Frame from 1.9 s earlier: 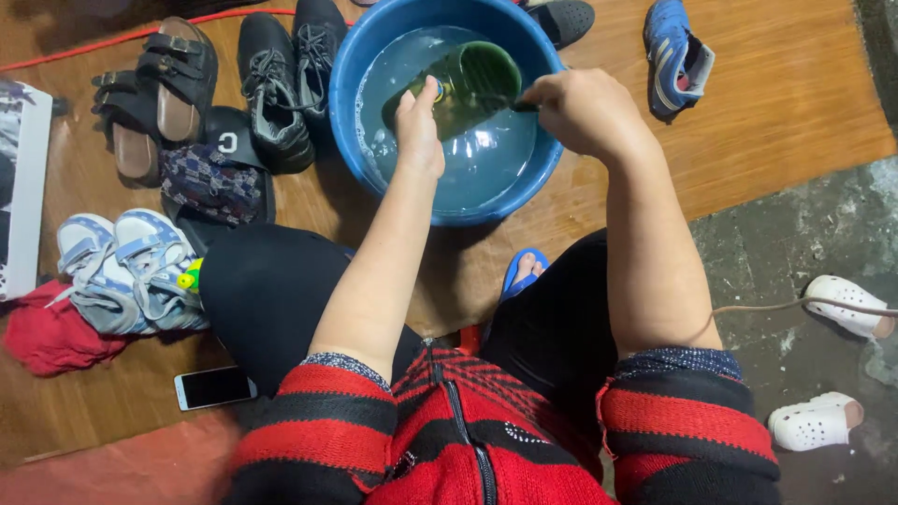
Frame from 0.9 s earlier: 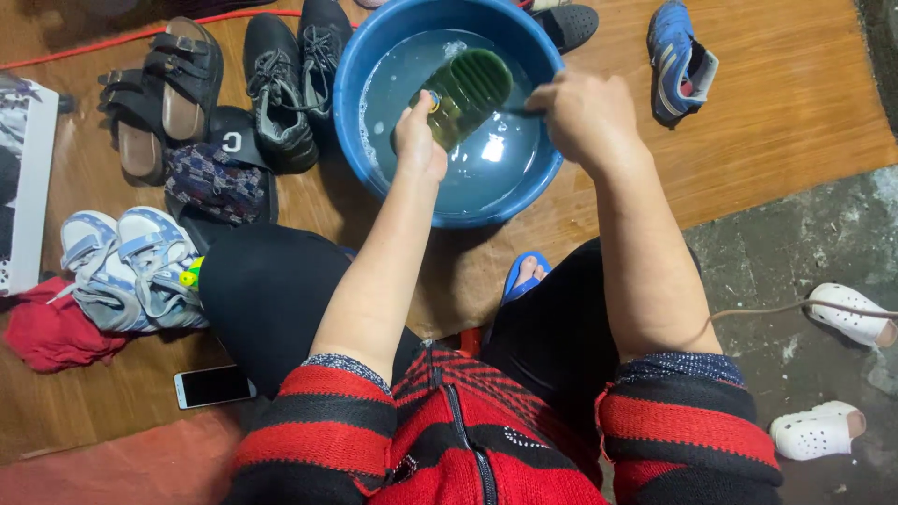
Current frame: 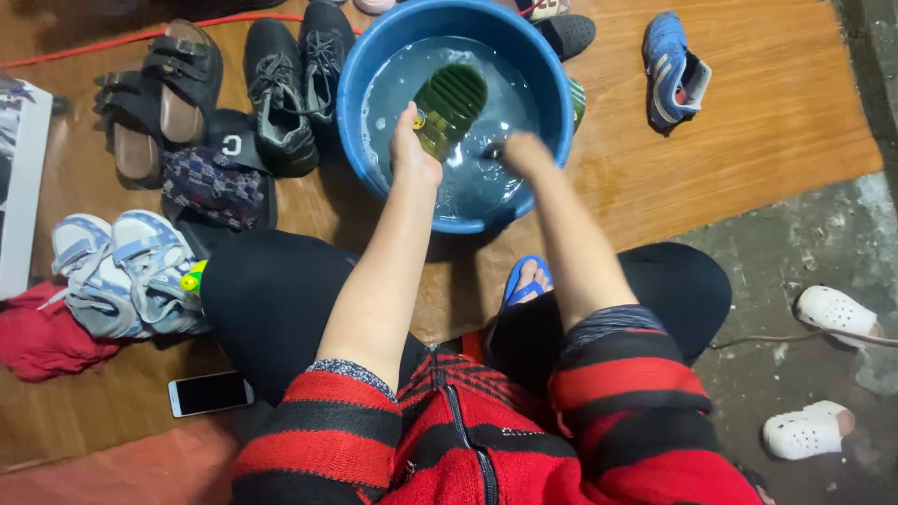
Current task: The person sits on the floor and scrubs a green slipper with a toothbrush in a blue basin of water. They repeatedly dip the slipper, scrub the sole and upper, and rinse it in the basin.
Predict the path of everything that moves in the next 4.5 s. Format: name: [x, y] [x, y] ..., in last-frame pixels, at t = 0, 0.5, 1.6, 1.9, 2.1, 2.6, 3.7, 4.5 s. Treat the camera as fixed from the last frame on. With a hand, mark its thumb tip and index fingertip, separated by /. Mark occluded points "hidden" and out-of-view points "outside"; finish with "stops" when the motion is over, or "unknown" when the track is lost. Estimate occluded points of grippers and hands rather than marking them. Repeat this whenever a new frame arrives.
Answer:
green slipper with smiley badge: [445, 112] [462, 111] [473, 110] [468, 110] [467, 106] [467, 105] [476, 110] [471, 114]
black toothbrush: [494, 150] [515, 105] [533, 88] [512, 109] [527, 123] [546, 80] [517, 120] [535, 108]
left hand: [412, 100]/[423, 114] [429, 102]/[437, 112] [448, 91]/[447, 96] [455, 96]/[430, 98] [444, 93]/[426, 94] [442, 86]/[434, 94] [447, 92]/[451, 89] [454, 93]/[446, 91]
right hand: [507, 163]/[506, 163] [553, 108]/[535, 104] [564, 91]/[544, 83] [540, 119]/[532, 118] [536, 121]/[539, 131] [586, 101]/[563, 89] [547, 126]/[527, 123] [572, 119]/[545, 112]

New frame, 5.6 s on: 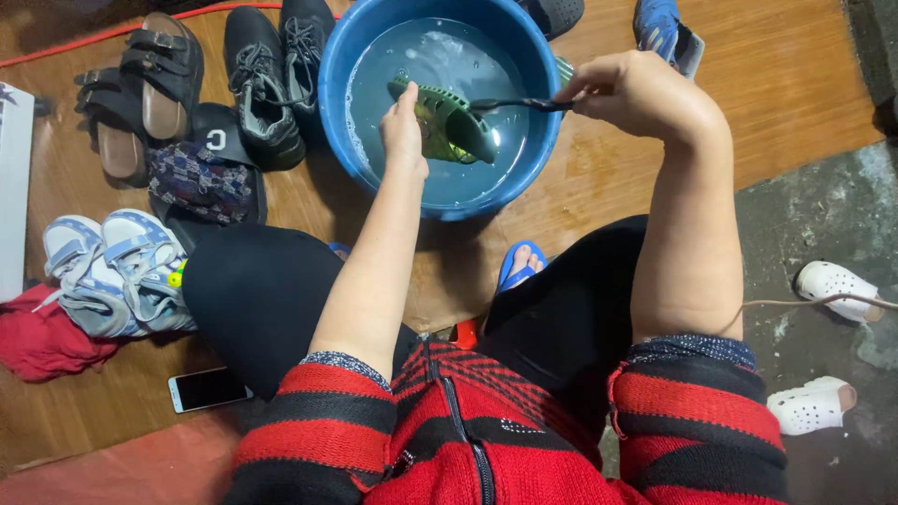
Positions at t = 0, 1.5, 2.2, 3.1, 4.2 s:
green slipper with smiley badge: [446, 123] [377, 135] [367, 102] [395, 98] [374, 19]
black toothbrush: [526, 104] [480, 143] [426, 104] [480, 130] [461, 141]
left hand: [413, 85]/[418, 93] [402, 110]/[384, 112] [379, 61]/[359, 75] [389, 37]/[392, 70] [325, 6]/[359, 11]
right hand: [583, 102]/[560, 102] [487, 144]/[477, 143] [449, 134]/[441, 121] [488, 143]/[480, 134] [462, 151]/[458, 144]

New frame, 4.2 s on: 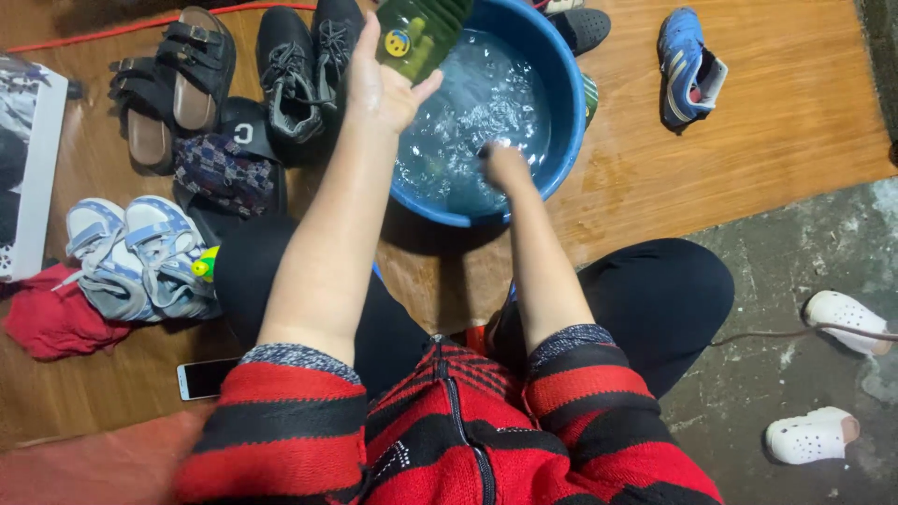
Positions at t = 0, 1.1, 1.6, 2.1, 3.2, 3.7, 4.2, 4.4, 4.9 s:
green slipper with smiley badge: [418, 31] [492, 104] [491, 110] [478, 101] [480, 94] [494, 103] [494, 87] [486, 96] [486, 99]
black toothbrush: [485, 151] [529, 40] [517, 46] [529, 94] [547, 109] [549, 116] [545, 88] [544, 119] [555, 111]
left hand: [374, 16]/[403, 22] [445, 68]/[477, 80] [456, 68]/[484, 81] [436, 67]/[457, 83] [459, 66]/[469, 73] [472, 75]/[478, 82] [478, 80]/[478, 82] [476, 80]/[472, 86] [474, 86]/[473, 93]
right hand: [486, 162]/[482, 154] [538, 84]/[545, 80] [533, 89]/[538, 67] [559, 116]/[546, 90] [587, 119]/[566, 117] [583, 121]/[565, 120] [584, 107]/[565, 108] [576, 126]/[562, 122] [587, 118]/[574, 104]

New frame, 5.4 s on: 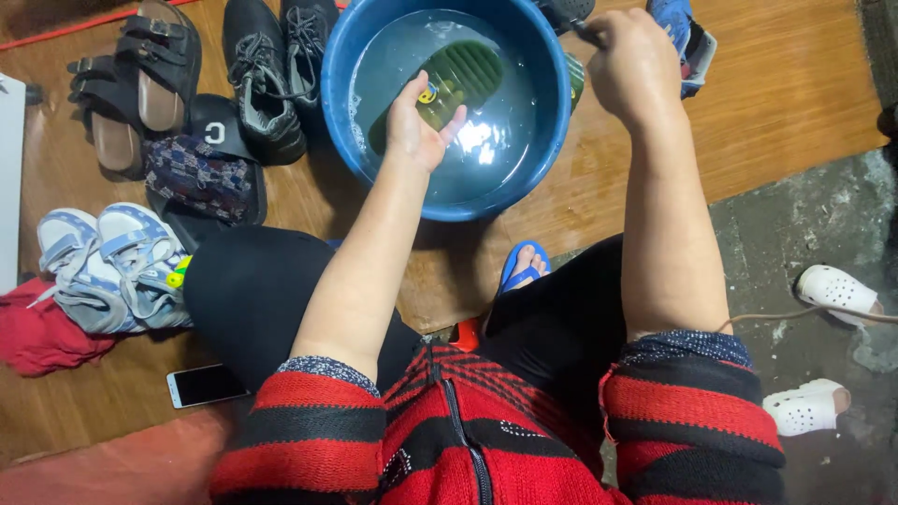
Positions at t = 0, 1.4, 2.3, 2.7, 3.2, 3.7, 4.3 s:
green slipper with smiley badge: [441, 93] [447, 90] [451, 75] [441, 83] [432, 79] [429, 85] [441, 82]
black toothbrush: [581, 29] [500, 83] [501, 75] [484, 67] [509, 68] [534, 69] [510, 100]
left hand: [426, 74]/[436, 77] [419, 73]/[427, 75] [416, 60]/[425, 65] [413, 69]/[427, 76] [394, 69]/[417, 69] [395, 68]/[420, 68] [431, 84]/[424, 72]
right hand: [588, 49]/[577, 35] [520, 76]/[517, 80] [516, 77]/[512, 72] [516, 65]/[512, 70] [510, 145]/[516, 146] [588, 73]/[566, 67] [559, 98]/[540, 98]

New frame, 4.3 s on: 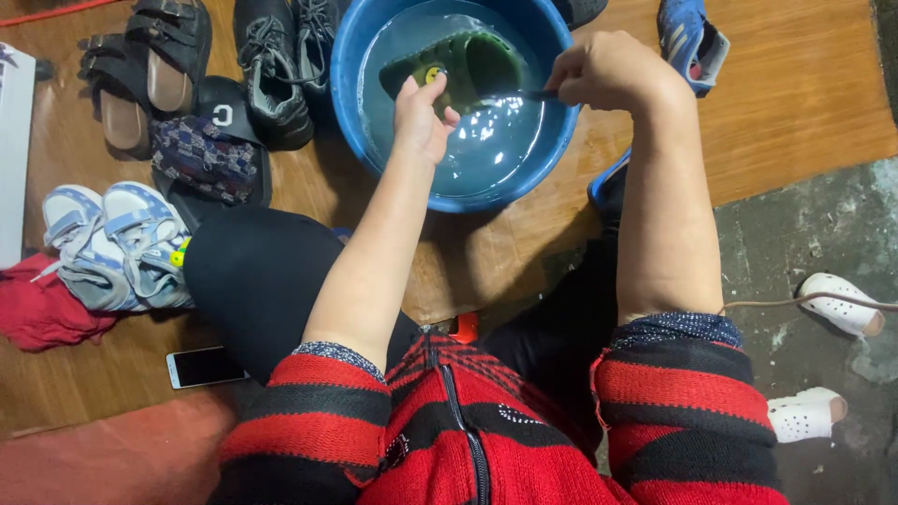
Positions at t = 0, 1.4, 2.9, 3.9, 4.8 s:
green slipper with smiley badge: [453, 73] [478, 84] [470, 69] [514, 64] [550, 33]
black toothbrush: [522, 94] [549, 55] [439, 75] [397, 69] [439, 99]
left hand: [444, 74]/[436, 62] [475, 79]/[467, 67] [479, 72]/[473, 59] [424, 84]/[405, 71] [405, 112]/[412, 107]
right hand: [571, 94]/[552, 93] [583, 58]/[552, 54] [500, 117]/[487, 97] [531, 53]/[543, 54] [578, 14]/[584, 23]

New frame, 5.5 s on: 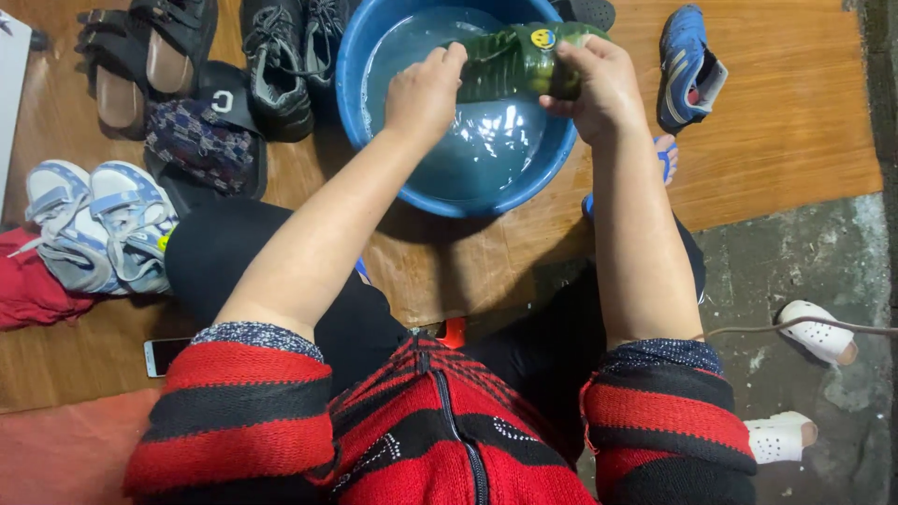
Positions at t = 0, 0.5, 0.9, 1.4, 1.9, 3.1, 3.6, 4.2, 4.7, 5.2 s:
green slipper with smiley badge: [530, 60] [541, 61] [550, 53] [554, 54] [544, 51] [567, 56] [579, 45] [566, 58] stops
black toothbrush: [477, 62] [486, 69] [442, 56] [463, 86] [482, 98] [429, 88] [439, 87] [464, 81] [457, 89] [444, 101]
left hand: [445, 80]/[453, 69] [461, 87]/[448, 80] [423, 75]/[414, 78] [442, 114]/[450, 121] [468, 121]/[473, 119] [406, 116]/[413, 117] [420, 116]/[427, 113] [457, 110]/[450, 89] [463, 114]/[453, 95] [431, 139]/[427, 119]
right hand: [555, 47]/[567, 58] [574, 46]/[578, 54] [588, 38]/[593, 50] [589, 40]/[592, 50] [581, 43]/[584, 47] [594, 48]/[593, 46] [611, 37]/[607, 37] [597, 46]/[596, 46] [598, 49]/[599, 44] [603, 43]/[606, 49]

